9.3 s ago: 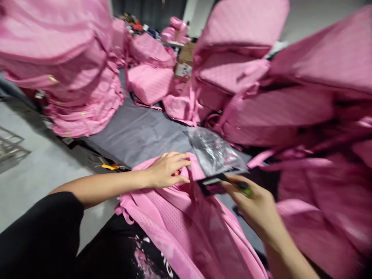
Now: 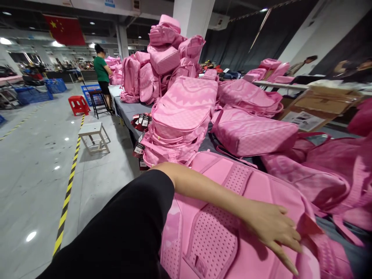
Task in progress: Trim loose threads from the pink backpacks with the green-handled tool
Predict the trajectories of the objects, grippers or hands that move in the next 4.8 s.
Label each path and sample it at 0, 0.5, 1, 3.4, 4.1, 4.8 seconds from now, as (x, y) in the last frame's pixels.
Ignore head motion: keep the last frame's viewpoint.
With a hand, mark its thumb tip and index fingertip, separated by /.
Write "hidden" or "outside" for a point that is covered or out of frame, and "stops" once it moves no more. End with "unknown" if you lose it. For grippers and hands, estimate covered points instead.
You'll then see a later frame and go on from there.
pink backpack: (234, 225) (221, 238) (224, 231) (221, 235) (228, 263) (233, 275)

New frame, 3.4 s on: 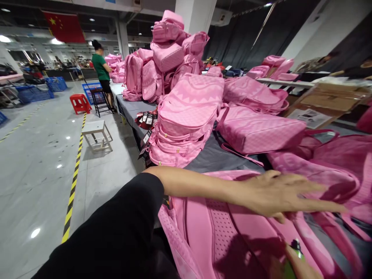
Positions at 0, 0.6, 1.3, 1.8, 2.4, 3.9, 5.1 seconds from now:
pink backpack: (232, 229) (239, 254) (245, 266) (247, 266) (251, 265) (239, 250) (238, 249)
green-handled trimming tool: hidden outside outside outside outside (295, 261) (294, 259)
left hand: (281, 211)/(324, 209) (268, 214)/(327, 206) (266, 227)/(335, 228) (272, 224)/(340, 241) (275, 223)/(322, 224) (273, 218)/(302, 213) (281, 219)/(295, 214)

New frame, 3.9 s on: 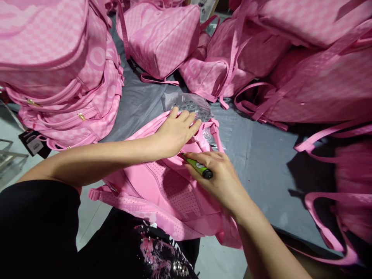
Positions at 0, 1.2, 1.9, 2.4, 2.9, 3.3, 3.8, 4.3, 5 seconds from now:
pink backpack: (170, 182) (169, 182) (169, 185) (158, 171) (162, 184) (164, 182) (165, 182) (174, 204) (181, 199)
green-handled trimming tool: (199, 167) (198, 166) (198, 166) (192, 169) (186, 172) (181, 175) (178, 170) (182, 180) (181, 174)
left hand: (184, 139)/(199, 120) (188, 137)/(196, 124) (187, 137)/(197, 124) (182, 136)/(195, 127) (154, 144)/(182, 111) (158, 132)/(185, 116) (158, 132)/(187, 118) (152, 145)/(183, 117) (154, 141)/(181, 112)
right hand: (185, 164)/(181, 157) (187, 156)/(186, 159) (185, 160)/(185, 159) unknown

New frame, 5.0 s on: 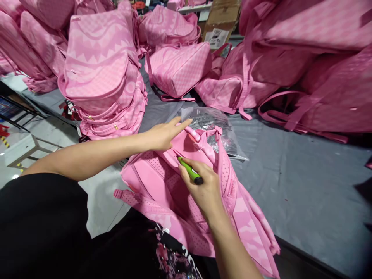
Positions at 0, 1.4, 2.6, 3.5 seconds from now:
pink backpack: (192, 198) (190, 191) (163, 198) (155, 174)
green-handled trimming tool: (190, 170) (190, 166) (160, 174) (161, 156)
left hand: (168, 144)/(191, 120) (170, 140)/(188, 122) (144, 152)/(155, 127) (148, 143)/(157, 126)
right hand: (181, 167)/(180, 160) (179, 157)/(179, 153) (150, 175)/(151, 166) (149, 156)/(154, 153)

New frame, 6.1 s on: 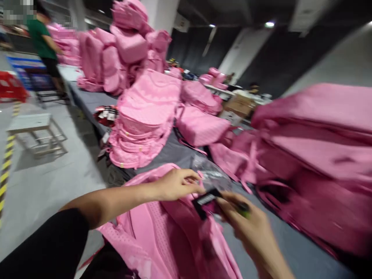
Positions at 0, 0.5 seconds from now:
left hand: (205, 193)/(203, 186) (187, 188)/(182, 187)

